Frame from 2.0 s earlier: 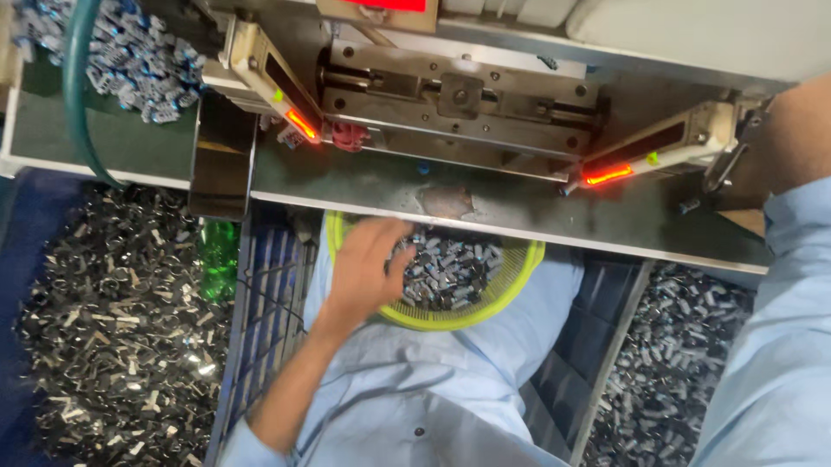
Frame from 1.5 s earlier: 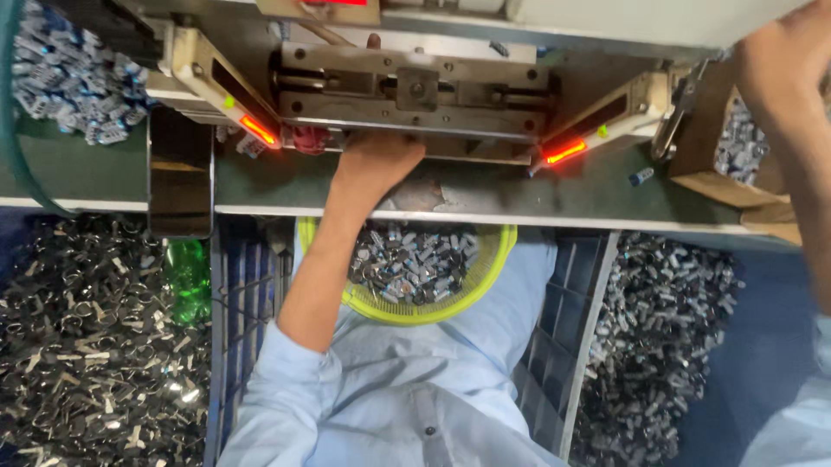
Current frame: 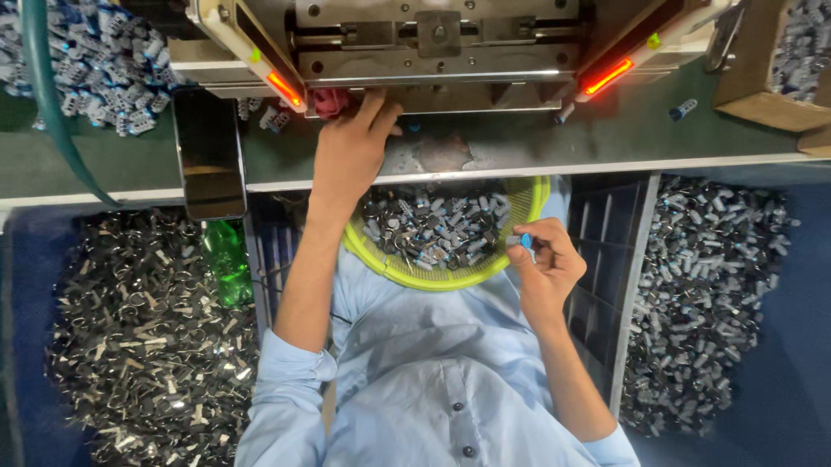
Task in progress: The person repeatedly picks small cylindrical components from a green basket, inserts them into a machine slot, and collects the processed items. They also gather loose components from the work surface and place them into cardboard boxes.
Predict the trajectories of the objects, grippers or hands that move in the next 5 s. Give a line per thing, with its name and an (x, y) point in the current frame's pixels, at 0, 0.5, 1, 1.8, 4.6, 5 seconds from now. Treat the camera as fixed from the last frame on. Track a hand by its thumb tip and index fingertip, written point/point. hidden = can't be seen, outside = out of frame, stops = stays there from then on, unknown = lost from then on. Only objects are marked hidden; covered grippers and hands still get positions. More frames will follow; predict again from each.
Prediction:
grey cylindrical component with blue cap: (521, 240) (488, 243) (491, 256) (491, 257) hidden hidden
pair of grey cylindrical components with blue caps: hidden (446, 229) (454, 252) (474, 254) hidden hidden
left hand: (393, 130)/(393, 112) (440, 228)/(446, 216) (454, 258)/(446, 239) (473, 255)/(473, 233) outside outside
right hand: (508, 244)/(520, 231) (475, 247)/(490, 233) (477, 254)/(483, 240) (477, 258)/(477, 240) (510, 134)/(556, 106) (513, 146)/(570, 101)

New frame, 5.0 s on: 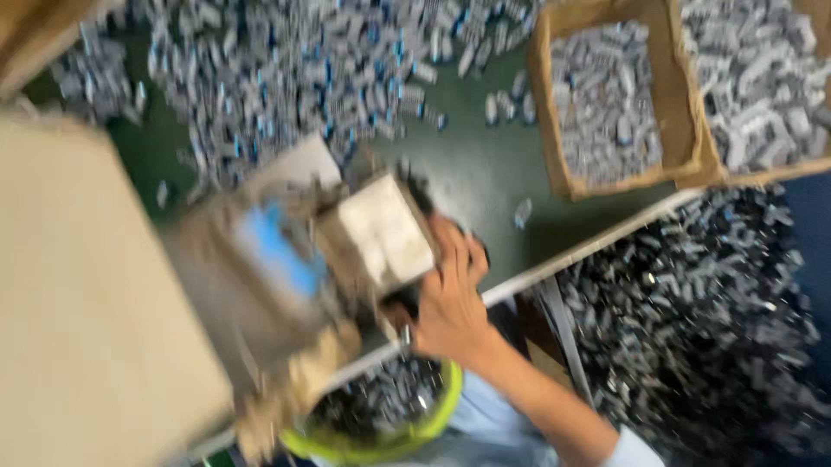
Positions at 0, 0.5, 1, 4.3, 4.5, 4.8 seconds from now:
pile of grey and blue components: (312, 71) (348, 37) hidden hidden outside outside
left hand: (119, 90)/(120, 98) outside unknown
right hand: (384, 310)/(415, 245) (389, 334)/(394, 267) (390, 316)/(401, 250) (422, 173)/(449, 122) stops

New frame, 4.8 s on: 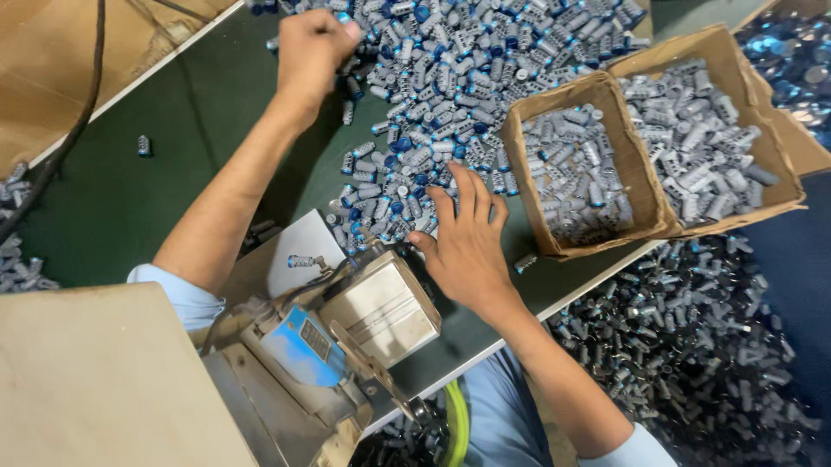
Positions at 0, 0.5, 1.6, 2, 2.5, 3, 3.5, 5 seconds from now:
pile of grey and blue components: (461, 84) (468, 87) (453, 86) (460, 78) (438, 78) (478, 85) (428, 162) (428, 162)
left hand: (352, 28)/(345, 37) (381, 54)/(383, 39) (255, 57)/outside (354, 18)/(352, 8) (217, 87)/(220, 55) (217, 355)/(213, 344) (370, 426)/(428, 404) (388, 449)/(384, 436)
right hand: (410, 234)/(433, 190) (411, 233)/(434, 190) (411, 234)/(433, 190) (414, 232)/(435, 187) (358, 179)/(331, 157) (315, 105)/(317, 75) outside unknown

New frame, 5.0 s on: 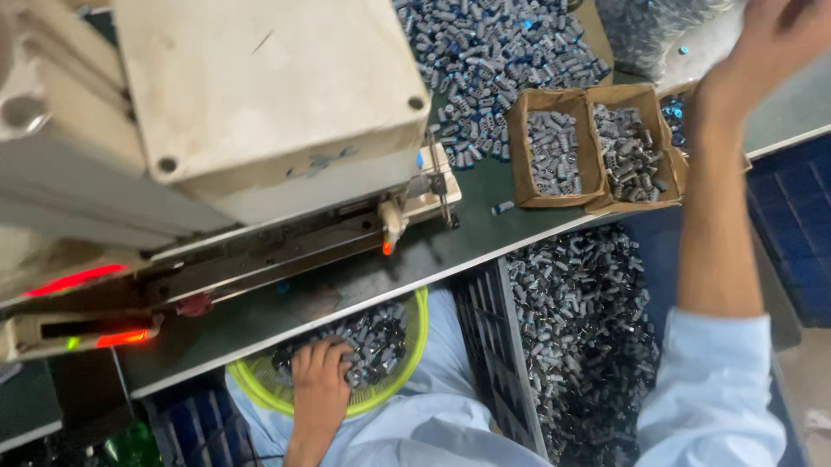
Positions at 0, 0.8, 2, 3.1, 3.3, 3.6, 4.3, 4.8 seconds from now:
grey cylindrical component with blue cap: hidden (355, 374) (330, 352) (322, 281) (267, 226) (264, 236) hidden hidden
left hand: (346, 365)/(347, 350) (338, 396)/(332, 387) (272, 409)/(287, 411) outside (168, 466)/(247, 441) (235, 431)/(264, 416) (2, 295)/outside (270, 344)/(269, 344)

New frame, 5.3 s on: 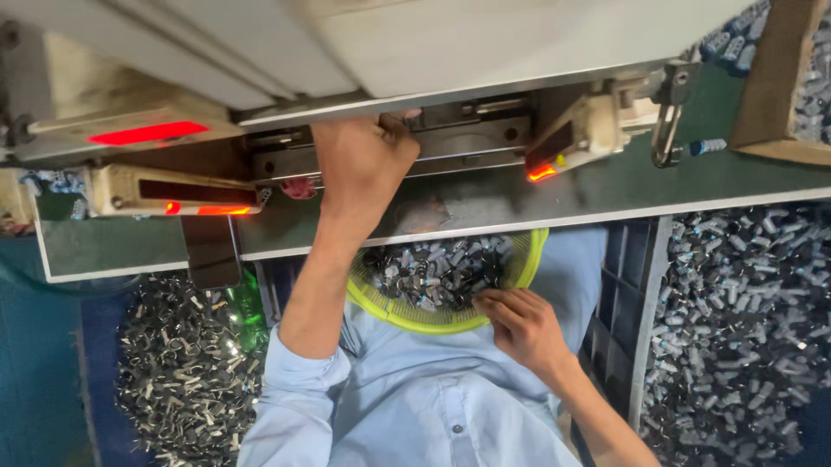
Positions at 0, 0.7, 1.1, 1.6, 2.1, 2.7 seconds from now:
left hand: (395, 133)/(405, 114) (388, 135)/(409, 121) (320, 201)/(317, 194) (342, 138)/(347, 117) (332, 148)/(327, 133) (347, 161)/(359, 144)
right hand: (498, 315)/(479, 304) (483, 317)/(468, 308) (486, 314)/(475, 303) (484, 322)/(472, 311) (481, 325)/(471, 315) (488, 322)/(473, 308)

